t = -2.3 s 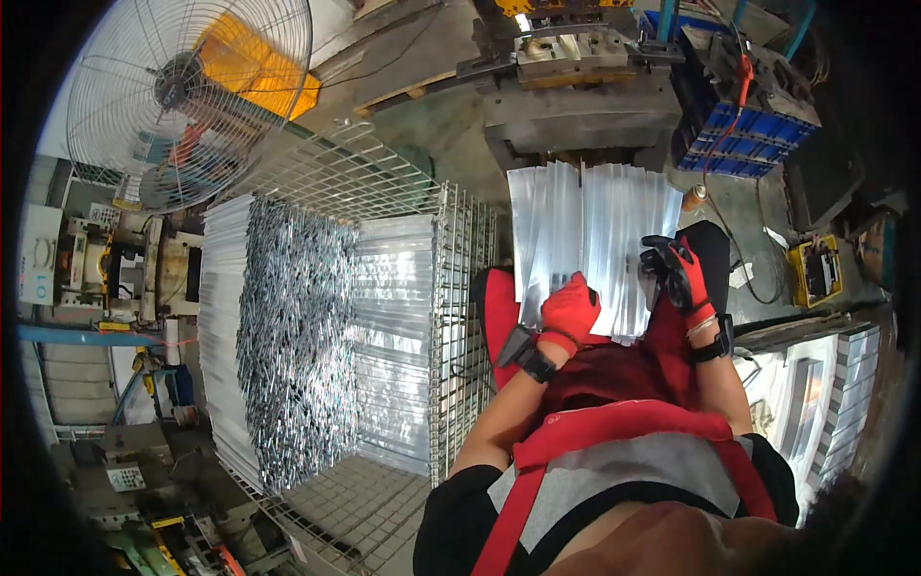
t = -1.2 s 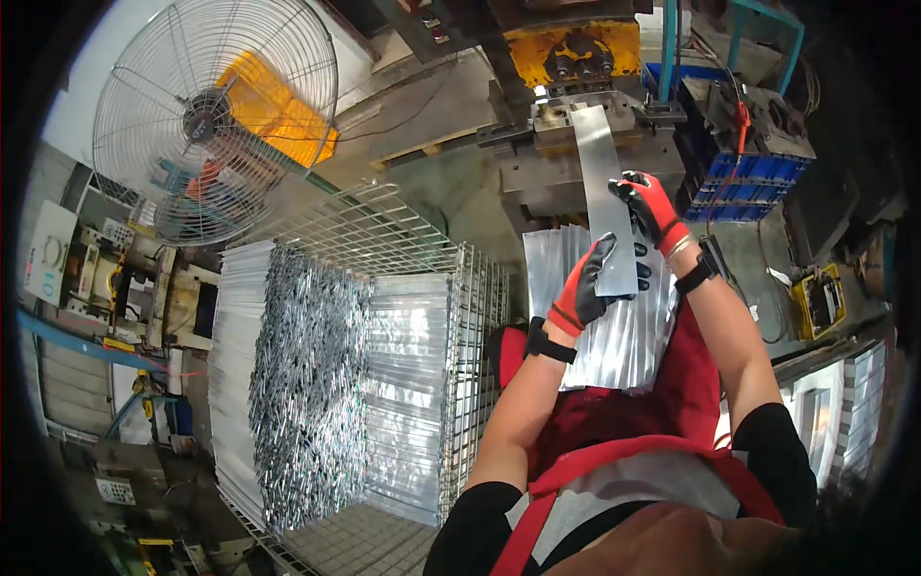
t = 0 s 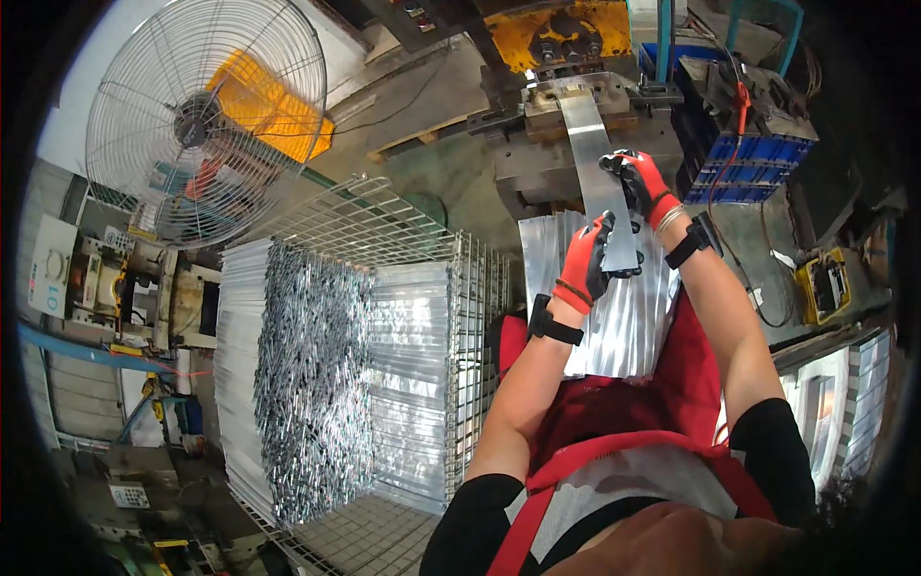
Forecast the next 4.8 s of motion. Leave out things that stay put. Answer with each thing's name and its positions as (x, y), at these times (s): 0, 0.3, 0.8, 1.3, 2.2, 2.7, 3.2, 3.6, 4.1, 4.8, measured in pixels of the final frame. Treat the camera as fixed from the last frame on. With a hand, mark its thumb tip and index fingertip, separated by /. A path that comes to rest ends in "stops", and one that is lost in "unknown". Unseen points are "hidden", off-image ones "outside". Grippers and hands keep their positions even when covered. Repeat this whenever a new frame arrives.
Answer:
flat silver metal strip: (602, 181) (604, 181) (609, 225) (615, 193) (601, 174) (599, 177) (640, 280) (605, 293) (576, 292) hidden
left hand: (602, 216)/(619, 223) (606, 220)/(612, 225) (587, 295)/(577, 294) (561, 256)/(558, 237) (609, 223)/(628, 228) (606, 221)/(630, 227) (627, 331)/(624, 340) (595, 336)/(587, 338) (589, 333)/(565, 332) (627, 335)/(602, 319)
right hand: (613, 159)/(607, 163) (609, 160)/(611, 169) (628, 244)/(614, 202) (630, 201)/(634, 193) (618, 158)/(611, 164) (616, 160)/(610, 162) (665, 285)/(656, 280) (659, 299)/(648, 290) (686, 291)/(674, 281) (676, 292)/(666, 284)

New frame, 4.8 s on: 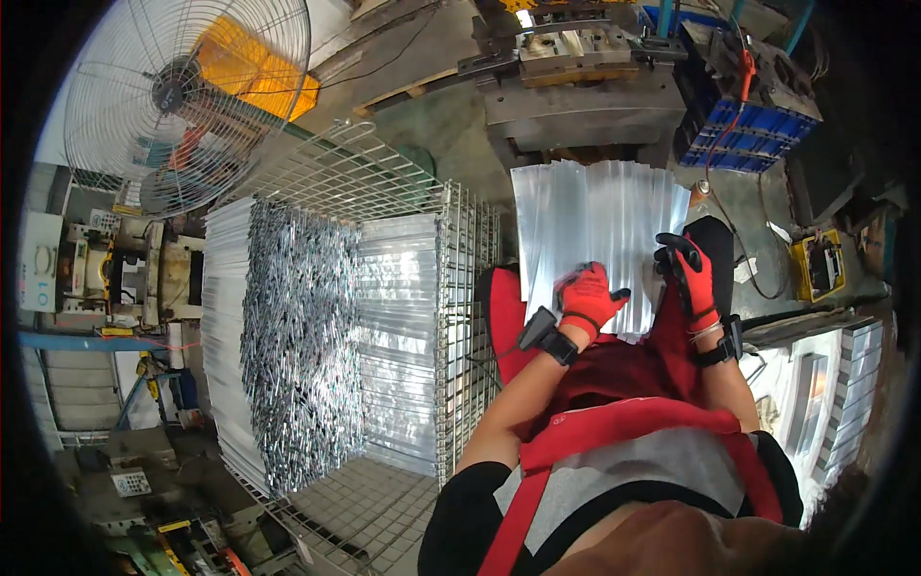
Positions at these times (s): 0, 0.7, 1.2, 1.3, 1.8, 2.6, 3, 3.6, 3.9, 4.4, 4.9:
flat silver metal strip: hidden (631, 199) (609, 136) (605, 129) (596, 124) (599, 122) (629, 185) (606, 126) (602, 126) stops
left hand: (624, 291)/(597, 273) (608, 254)/(610, 242) (602, 191)/(626, 191) (604, 179)/(629, 183) (603, 168)/(627, 178) (608, 175)/(630, 186) (575, 255)/(562, 241) (603, 186)/(616, 179) (608, 187)/(619, 181) (618, 205)/(616, 175) (604, 183)/(615, 178)
right hand: (676, 248)/(665, 239) (634, 199)/(634, 204) (616, 124)/(625, 136) (609, 113)/(616, 124) (608, 106)/(598, 107) (609, 110)/(602, 108) (636, 202)/(621, 173) (609, 106)/(615, 118) (605, 103)/(594, 102) stops

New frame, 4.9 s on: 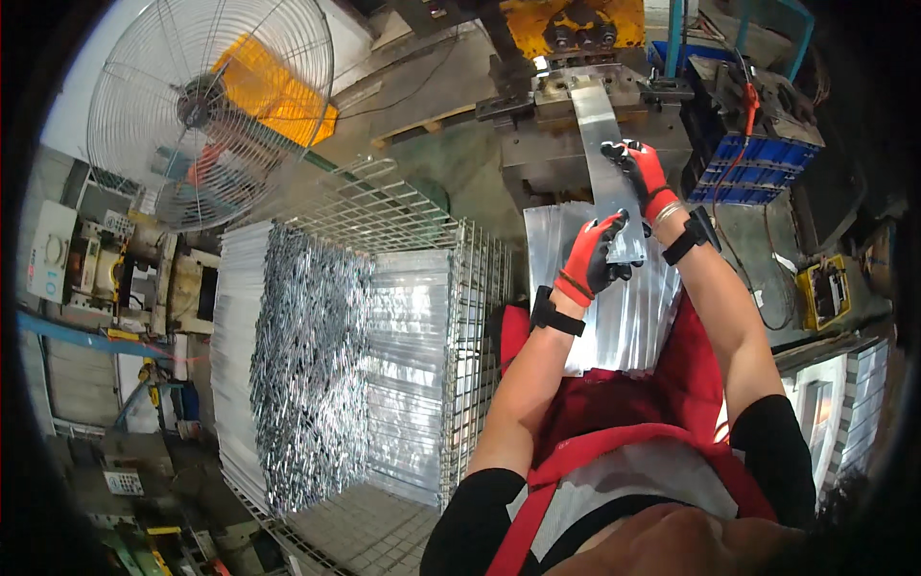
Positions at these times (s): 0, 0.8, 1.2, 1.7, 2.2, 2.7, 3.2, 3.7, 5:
flat silver metal strip: (607, 170) (601, 273) (580, 286) hidden hidden hidden hidden hidden hidden
flat silver metal strip: hidden hidden hidden hidden hidden (613, 285) (622, 233) (616, 189) (609, 172)
left hand: (613, 226)/(623, 221) (621, 352)/(584, 334) (586, 342)/(551, 317) (638, 346)/(607, 313) (627, 344)/(601, 317) (614, 340)/(605, 322) (599, 304)/(624, 296) (617, 263)/(627, 244) (611, 210)/(629, 219)
right hand: (615, 148)/(606, 148) (677, 275)/(661, 267) (705, 279)/(690, 270) (694, 280)/(680, 272) (687, 287)/(676, 277) (686, 284)/(674, 272) (638, 245)/(627, 238) (623, 175)/(633, 184) (616, 156)/(613, 158)

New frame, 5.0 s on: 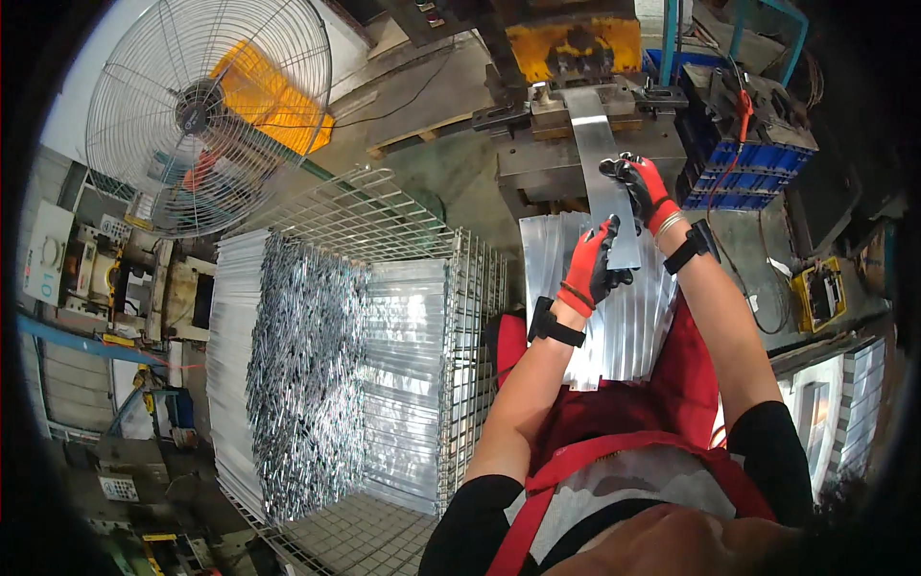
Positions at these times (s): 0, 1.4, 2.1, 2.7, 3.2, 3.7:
flat silver metal strip: (603, 179) (610, 188) (603, 180) (604, 180) (603, 181) (656, 283)
left hand: (605, 218)/(623, 226) (594, 256)/(611, 247) (609, 228)/(632, 242) (611, 228)/(630, 238) (611, 235)/(634, 239) (631, 366)/(648, 349)
right hand: (609, 163)/(606, 165) (608, 176)/(620, 186) (611, 157)/(602, 159) (611, 156)/(603, 160) (615, 160)/(606, 159) (664, 280)/(646, 273)

